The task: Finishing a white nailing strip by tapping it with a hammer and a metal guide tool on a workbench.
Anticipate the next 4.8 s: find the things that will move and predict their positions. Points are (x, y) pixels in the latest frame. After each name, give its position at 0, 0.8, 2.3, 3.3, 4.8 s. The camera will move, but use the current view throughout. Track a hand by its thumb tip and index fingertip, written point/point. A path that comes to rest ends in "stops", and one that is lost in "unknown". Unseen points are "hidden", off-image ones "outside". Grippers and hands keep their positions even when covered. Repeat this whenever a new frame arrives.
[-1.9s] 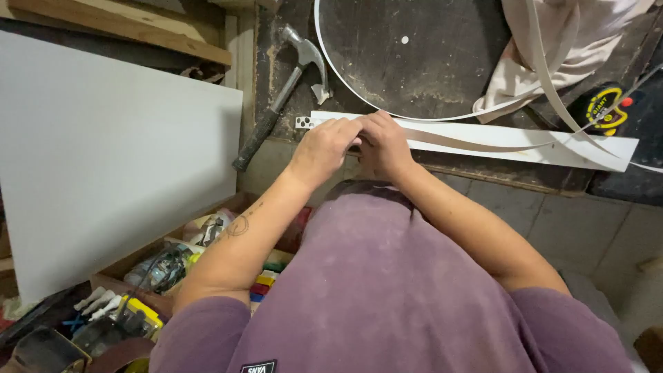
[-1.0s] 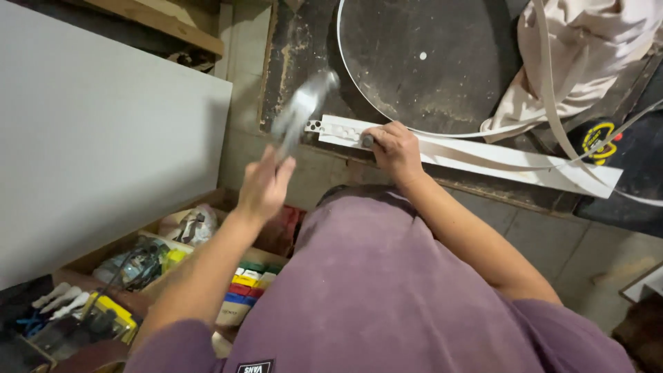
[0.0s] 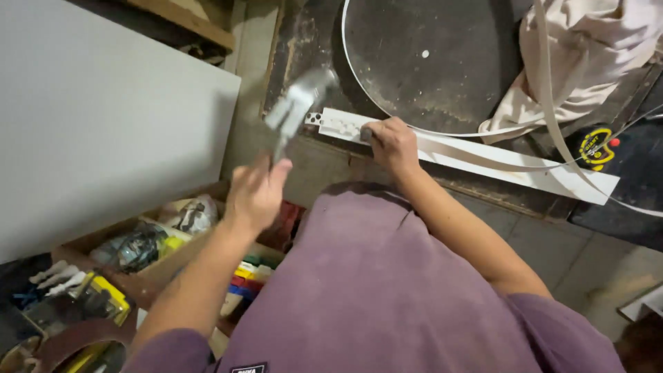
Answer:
claw hammer with black grip: (281, 143) (285, 99) stops
dark metal punch tool: (367, 134) (379, 136) (367, 106) (359, 98) (359, 98)
long flexible white strip with punched holes: (448, 151) (441, 151) (454, 139) (419, 138) (464, 163)
left hand: (295, 175)/(279, 181) (340, 122)/(315, 91) (353, 113)/(346, 113) (351, 142)/(358, 145) (347, 158)/(357, 134)
right hand: (370, 136)/(365, 129) (362, 134)/(360, 133) (373, 140)/(371, 140) (430, 69)/(431, 64) (388, 142)/(384, 143)

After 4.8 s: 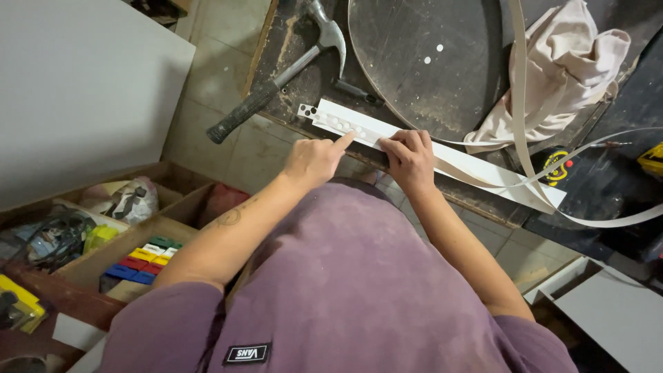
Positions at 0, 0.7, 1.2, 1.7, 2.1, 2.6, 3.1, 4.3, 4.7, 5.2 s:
dark metal punch tool: (357, 92) (357, 92) (357, 92) (357, 92) (366, 97) (355, 126) hidden (389, 144) (390, 144) (382, 143)
long flexible white strip with punched holes: (456, 172) (456, 172) (455, 174) (455, 173) (458, 172) (456, 172) (456, 168) (436, 160) (439, 161) (452, 160)
left hand: (340, 153)/(355, 130) (320, 150)/(328, 122) (321, 146)/(319, 126) (339, 97)/(349, 93) (339, 84)/(350, 90) (370, 132)/(365, 126) (384, 141)/(375, 138) (325, 130)/(330, 136) (330, 132)/(334, 136) (278, 107)/(266, 85)
right hand: (385, 142)/(382, 143) (384, 143)/(382, 143) (384, 142)/(383, 143) (384, 143)/(384, 144) (388, 140)/(384, 143) (384, 142)/(382, 143) (378, 146)/(384, 133) (369, 140)/(372, 130) (368, 139)/(374, 129) (371, 135)/(376, 131)

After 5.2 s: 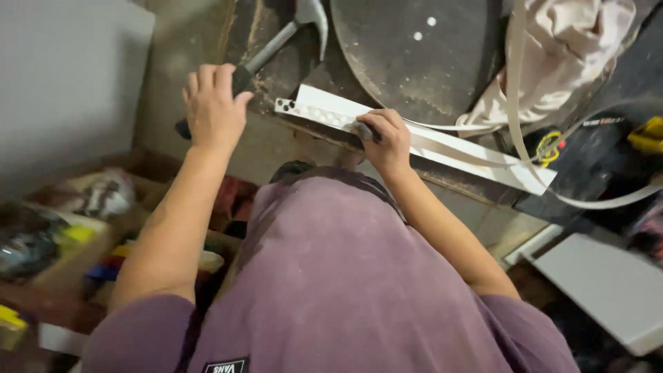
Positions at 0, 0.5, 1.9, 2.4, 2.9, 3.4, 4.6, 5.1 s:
claw hammer with black grip: (254, 64) (248, 128) (375, 103) (364, 97) (386, 106) (306, 125) (349, 170) (392, 106)
dark metal punch tool: (366, 131) (353, 128) hidden (360, 132) (361, 133) (362, 133) (361, 128) (367, 133)
long flexible white strip with punched holes: (440, 149) (432, 148) (429, 145) (433, 148) (436, 148) (439, 150) (436, 149) (455, 150)
left hand: (249, 95)/(232, 73) (251, 154)/(241, 181) (371, 141)/(358, 127) (363, 133)/(347, 132) (377, 139)/(368, 139) (317, 160)/(304, 159) (353, 209)/(336, 188) (378, 138)/(376, 132)
right hand: (354, 124)/(359, 119) (357, 130)/(356, 121) (358, 127)/(357, 120) (359, 133)/(364, 115) (358, 139)/(362, 124) (364, 136)/(362, 128) (362, 132)/(362, 126) (383, 136)/(381, 134)

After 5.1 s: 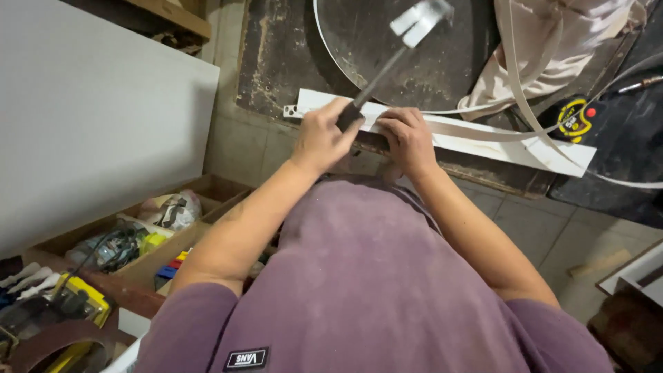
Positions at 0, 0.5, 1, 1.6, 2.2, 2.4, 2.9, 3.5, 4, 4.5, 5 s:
claw hammer with black grip: (371, 88) (364, 87) (372, 97) (380, 103) (344, 100) (283, 111) (275, 100) (275, 81) (263, 96) (281, 175) (282, 193)
dark metal punch tool: (359, 121) (356, 121) hidden hidden (359, 125) (365, 127) (369, 125) (361, 122) (365, 122) (376, 121) (364, 123)
long flexible white strip with punched holes: (456, 131) (453, 135) (450, 134) (441, 127) (437, 123) (441, 124) (416, 127) (398, 126) (409, 128) (441, 132) (437, 131)
left hand: (361, 120)/(357, 113) (357, 120)/(347, 118) (356, 126)/(349, 125) (353, 135)/(349, 125) (339, 131)/(331, 126) (294, 141)/(285, 137) (297, 121)/(292, 115) (290, 92)/(285, 95) (282, 104)/(273, 111) (277, 202)/(272, 192) (290, 214)/(285, 198)
right hand: (380, 125)/(378, 122) (379, 124)/(372, 125) (379, 123)/(372, 125) (358, 127)/(359, 118) (362, 130)/(357, 121) (365, 128)/(357, 122) (354, 125)/(355, 118) (350, 120)/(349, 115) (354, 119)/(353, 116) (370, 119)/(370, 121) (362, 123)/(365, 123)

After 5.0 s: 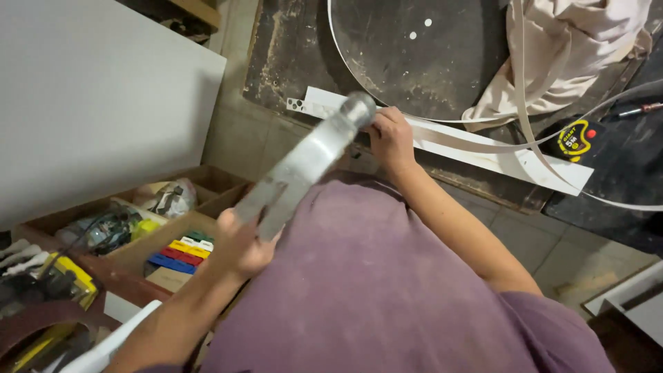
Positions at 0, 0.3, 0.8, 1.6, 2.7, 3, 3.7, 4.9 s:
claw hammer with black grip: (285, 186) (293, 167) (273, 72) (290, 76) (290, 76) (290, 76) (280, 80) (306, 148)
dark metal punch tool: (369, 125) (366, 123) (369, 127) (345, 106) (372, 126) (372, 130) (373, 127) (365, 127)
long flexible white strip with punched holes: (440, 139) (443, 140) (441, 141) (458, 127) (447, 141) (438, 135) (431, 133) (440, 141)
left hand: (291, 208)/(287, 192) (288, 195)/(271, 183) (278, 90)/(260, 91) (348, 105)/(338, 99) (371, 130)/(363, 127) (370, 133)/(371, 120) (280, 96)/(270, 88) (302, 181)/(283, 173)
right hand: (367, 125)/(370, 125) (366, 127)/(367, 121) (370, 128)/(364, 122) (387, 127)/(381, 126) (372, 130)/(375, 118) (366, 129)/(365, 123) (362, 122)/(363, 118) (365, 129)/(365, 122)

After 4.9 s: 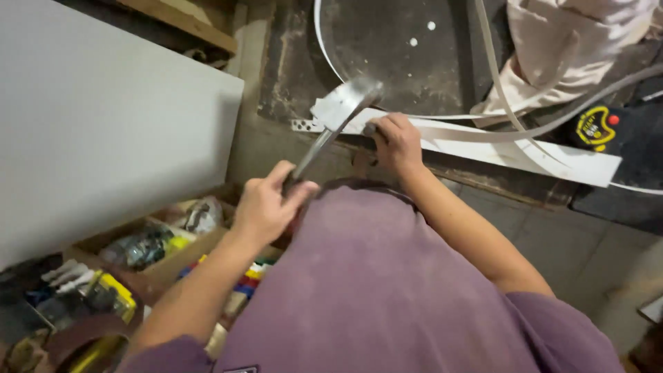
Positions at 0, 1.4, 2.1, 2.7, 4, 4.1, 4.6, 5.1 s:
claw hammer with black grip: (313, 155) (365, 93) (383, 98) (306, 132) (294, 165) (317, 178) (377, 101) (364, 103)
dark metal punch tool: (373, 130) (365, 118) (372, 122) (377, 125) (373, 122) (373, 125) (376, 126) hidden
left hand: (313, 187)/(295, 182) (363, 123)/(355, 115) (376, 124)/(367, 125) (315, 160)/(301, 154) (285, 201)/(281, 203) (308, 201)/(293, 203) (378, 136)/(368, 121) (368, 124)/(358, 117)
right hand: (374, 132)/(372, 125) (391, 129)/(379, 125) (372, 134)/(376, 118) (374, 127)/(373, 122) (378, 124)/(375, 120) (376, 122)/(369, 120) (377, 127)/(376, 121) (374, 130)/(370, 115)

